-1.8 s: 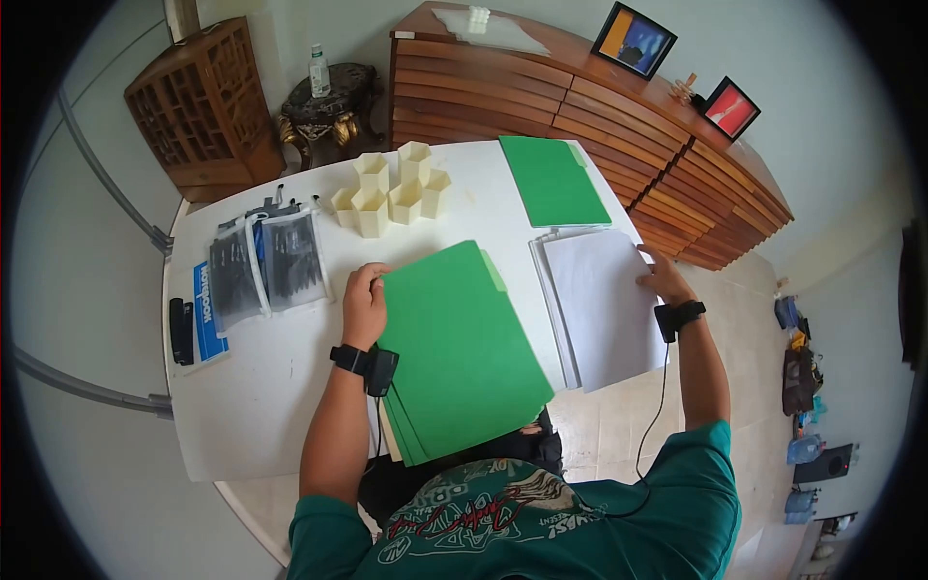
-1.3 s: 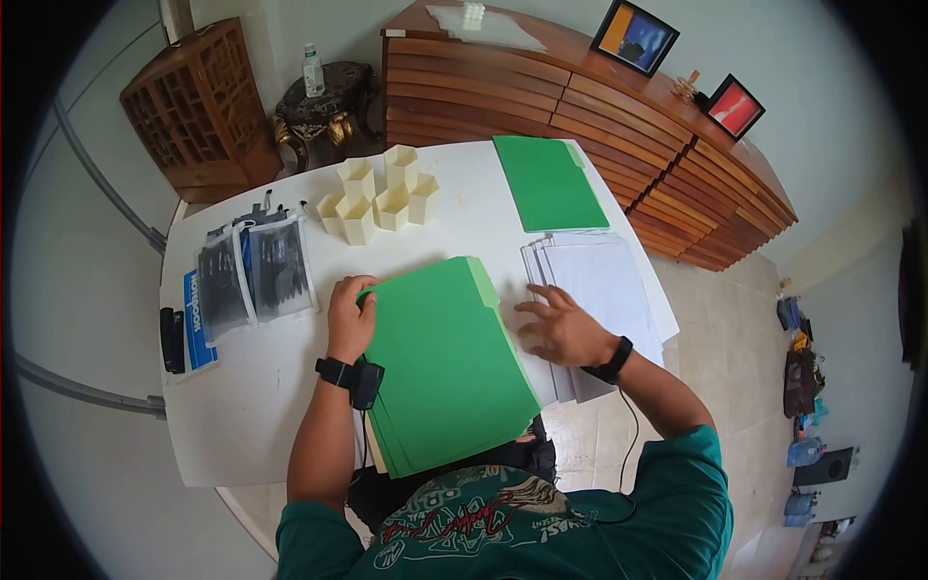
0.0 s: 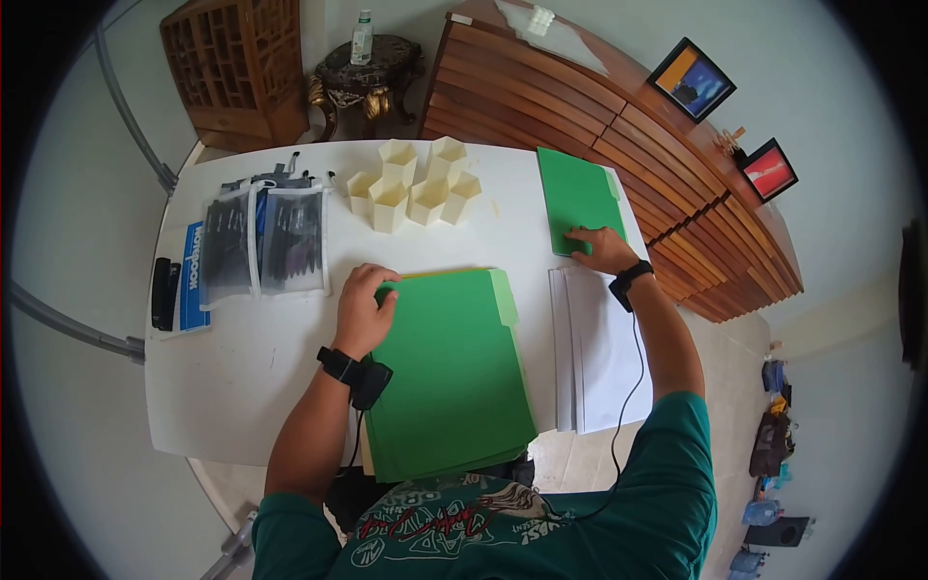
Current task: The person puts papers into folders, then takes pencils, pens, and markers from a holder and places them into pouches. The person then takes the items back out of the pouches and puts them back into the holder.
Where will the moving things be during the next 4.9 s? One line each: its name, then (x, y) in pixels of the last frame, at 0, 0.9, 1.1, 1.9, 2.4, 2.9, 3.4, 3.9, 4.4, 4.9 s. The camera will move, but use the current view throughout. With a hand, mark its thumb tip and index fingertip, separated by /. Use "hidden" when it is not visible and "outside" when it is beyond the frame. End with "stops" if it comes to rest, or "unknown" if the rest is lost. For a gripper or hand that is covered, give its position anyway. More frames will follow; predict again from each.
green folder: (580, 199) (577, 198) (579, 198) (453, 374) (454, 379) (454, 377) (403, 373) (377, 377) (379, 381) (446, 374)
creased white paper sheet: hidden hidden hidden hidden hidden hidden (478, 378) (460, 388) (461, 390) (629, 354)
left hand: (391, 294)/(394, 281) (391, 292)/(392, 280) (390, 293)/(392, 281) (400, 295)/(395, 270) (408, 306)/(408, 282) (405, 301)/(406, 278) (365, 271)/(371, 278) (356, 276)/(360, 283) (355, 271)/(363, 287) (391, 293)/(390, 284)
right hand: (578, 255)/(569, 236) (582, 255)/(559, 233) (576, 244)/(564, 216) (440, 466)/(421, 445) (510, 338)/(510, 312) (506, 339)/(493, 322) (508, 322)/(487, 310) (496, 314)/(463, 314) (475, 365)/(469, 318) (655, 334)/(651, 319)

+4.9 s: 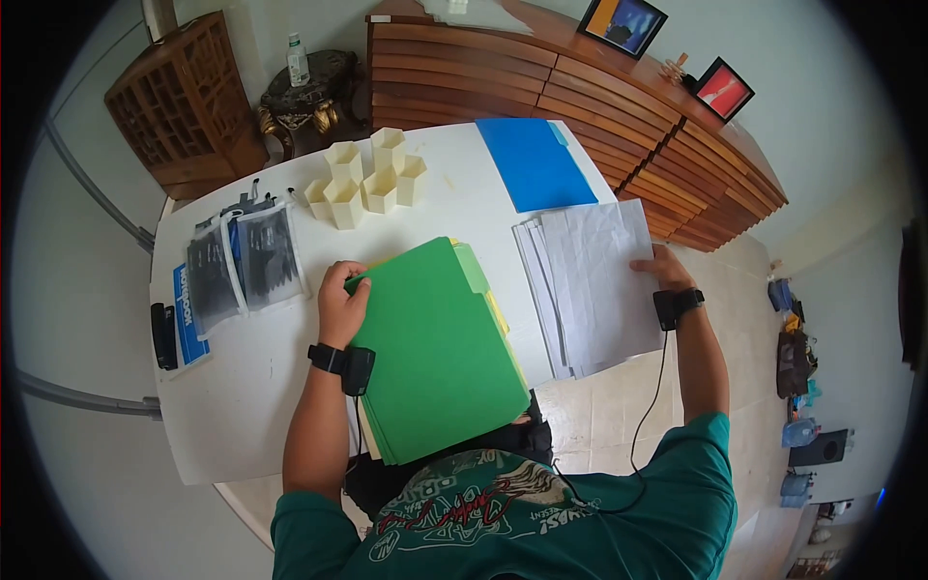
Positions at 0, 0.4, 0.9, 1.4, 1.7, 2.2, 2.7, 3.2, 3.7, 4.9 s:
blue folder: (535, 164) (535, 164) (527, 152) (502, 240) (440, 336) (441, 353) (443, 350) (445, 347) (443, 350) (428, 359)
left hand: (364, 281)/(360, 273) (369, 285)/(369, 271) (369, 285)/(368, 269) (365, 279)/(363, 268) (369, 277)/(363, 261) (381, 287)/(379, 269) (372, 278)/(370, 272) (367, 277)/(365, 272) (361, 274)/(360, 276) (361, 275)/(359, 261)
right hand: (632, 265)/(626, 252) (573, 222)/(575, 190) (532, 203)/(518, 187) (536, 318)/(508, 291) (443, 431)/(418, 408) (475, 307)/(468, 280) (481, 276)/(463, 279) (482, 275)/(467, 272) (463, 294)/(451, 289) (600, 373)/(594, 358)

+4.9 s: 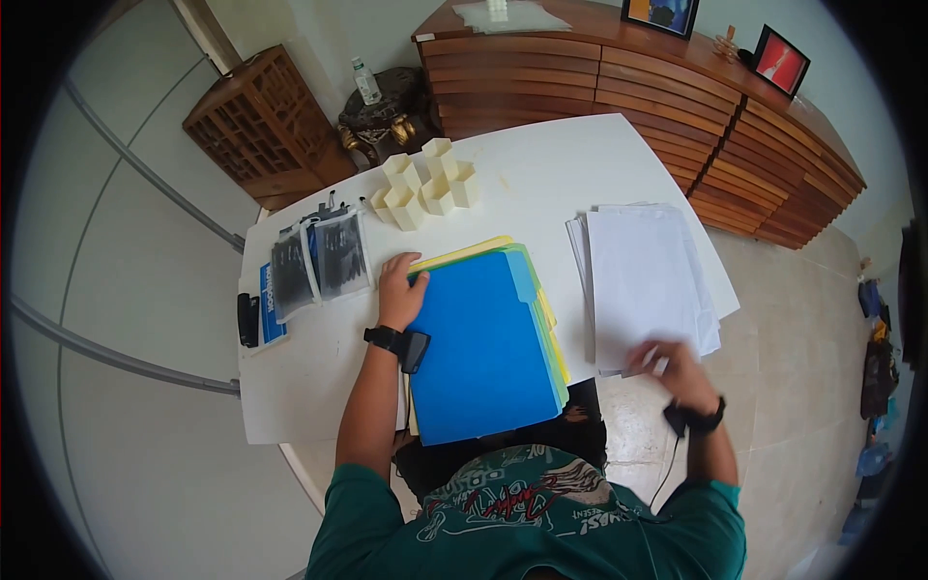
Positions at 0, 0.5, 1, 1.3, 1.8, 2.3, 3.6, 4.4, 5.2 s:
blue folder: (478, 348) (489, 372) (435, 349) (440, 335) (436, 338) (441, 324) (567, 152) (529, 149) (529, 149)
stack of colored folders: (483, 344) (496, 369) (435, 326) (439, 322) (434, 331) (440, 318) (569, 155) (531, 152) (531, 152)
stack of white paper: (644, 287) (644, 287) (644, 287) (644, 287) (644, 287) (644, 287) (644, 287) (644, 287) (670, 291)
left hand: (418, 270)/(416, 258) (427, 318)/(415, 306) (360, 346)/(351, 322) (364, 351)/(345, 331) (357, 350)/(331, 321) (368, 348)/(349, 326) (412, 381)/(410, 368) (420, 382)/(418, 370) (614, 313)/(619, 279)
right hand: (641, 371)/(635, 354) (532, 424)/(529, 400) (522, 368)/(522, 349) (516, 327)/(522, 294) (500, 333)/(520, 276) (493, 318)/(510, 289) (614, 189)/(613, 193) (594, 183)/(588, 198) (718, 315)/(722, 310)

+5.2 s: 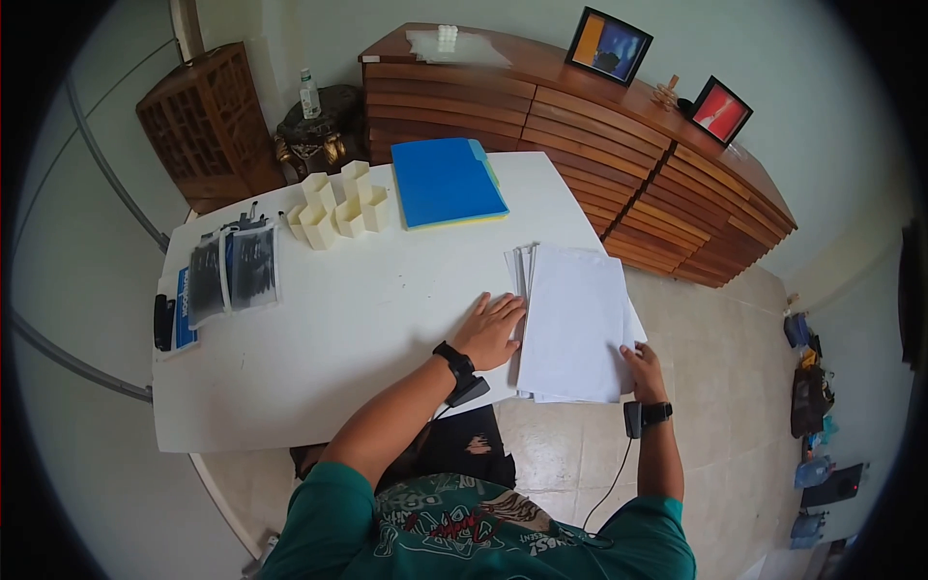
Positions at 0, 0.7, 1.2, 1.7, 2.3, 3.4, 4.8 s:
stack of white paper: (573, 323) (557, 349) (414, 325) (331, 312) (303, 252) (346, 329) (331, 340)
left hand: (513, 342)/(520, 310) (463, 372)/(468, 354) (371, 362)/(365, 335) (269, 350)/(263, 318) (212, 324)/(226, 289) (269, 352)/(261, 329) (244, 350)/(200, 305)
right hand: (624, 347)/(629, 343) (572, 400)/(570, 389) (463, 381)/(459, 365) (457, 307)/(436, 299) (380, 388)/(335, 422) (427, 325)/(427, 296) (407, 335)/(422, 295)

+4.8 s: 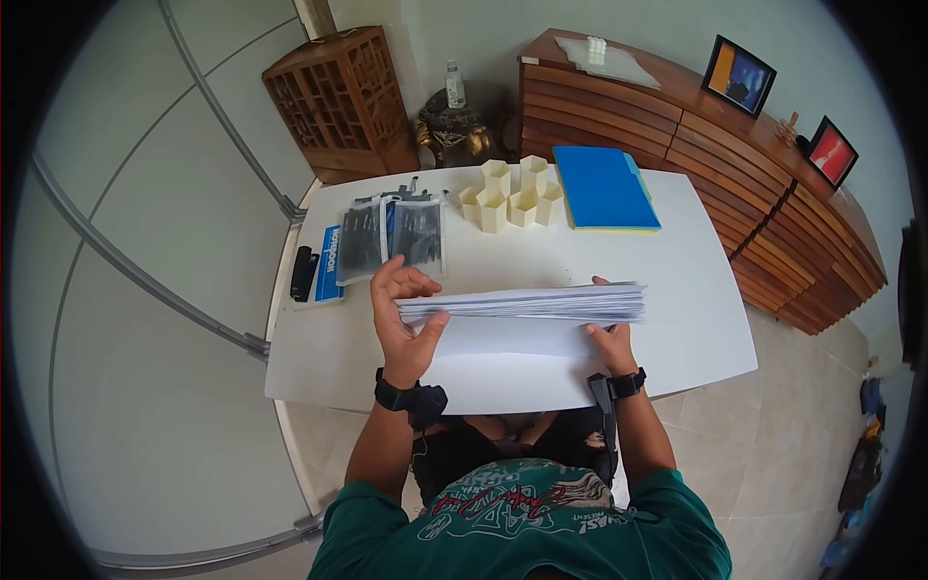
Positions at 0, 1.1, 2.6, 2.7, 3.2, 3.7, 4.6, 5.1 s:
stack of white paper: (519, 316) (518, 301) (521, 309) (520, 310) (520, 312) (520, 309) (515, 318) (523, 342)
left hand: (447, 310)/(404, 258) (444, 319)/(396, 276) (444, 318)/(406, 275) (441, 322)/(405, 285) (442, 326)/(423, 288) (441, 325)/(420, 285) (442, 327)/(408, 285) (434, 327)/(394, 288)
right hand: (583, 323)/(597, 291) (592, 315)/(619, 269) (594, 309)/(630, 257) (595, 315)/(626, 263) (592, 318)/(603, 271) (590, 319)/(606, 269) (592, 315)/(627, 262) (603, 331)/(621, 276)

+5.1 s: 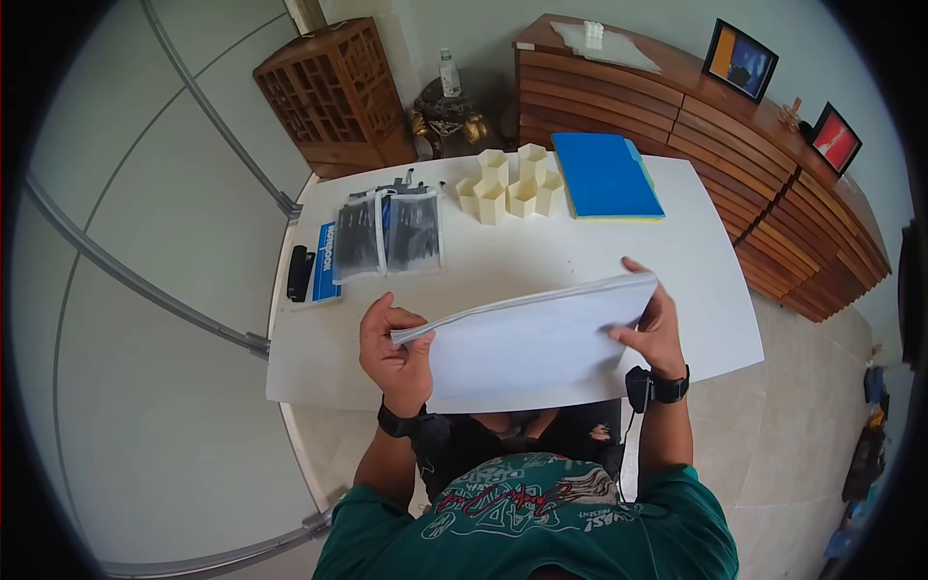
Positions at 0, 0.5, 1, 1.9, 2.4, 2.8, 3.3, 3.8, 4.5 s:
stack of white paper: (525, 342) (527, 309) (531, 308) (524, 303) (522, 297) (529, 297) (529, 300) stops
left hand: (431, 328)/(388, 290) (446, 327)/(423, 285) (460, 329)/(433, 298) (448, 328)/(422, 297) (450, 330)/(414, 291) (441, 317)/(415, 268) (431, 320)/(418, 278) (421, 309)/(411, 277) (404, 283)/(411, 281)
right hand: (608, 328)/(626, 270) (594, 316)/(598, 300) (591, 319)/(602, 292) (588, 317)/(604, 281) (585, 315)/(604, 275) (588, 316)/(604, 278) (591, 315)/(606, 278) (590, 313)/(606, 276) (589, 310)/(601, 283)

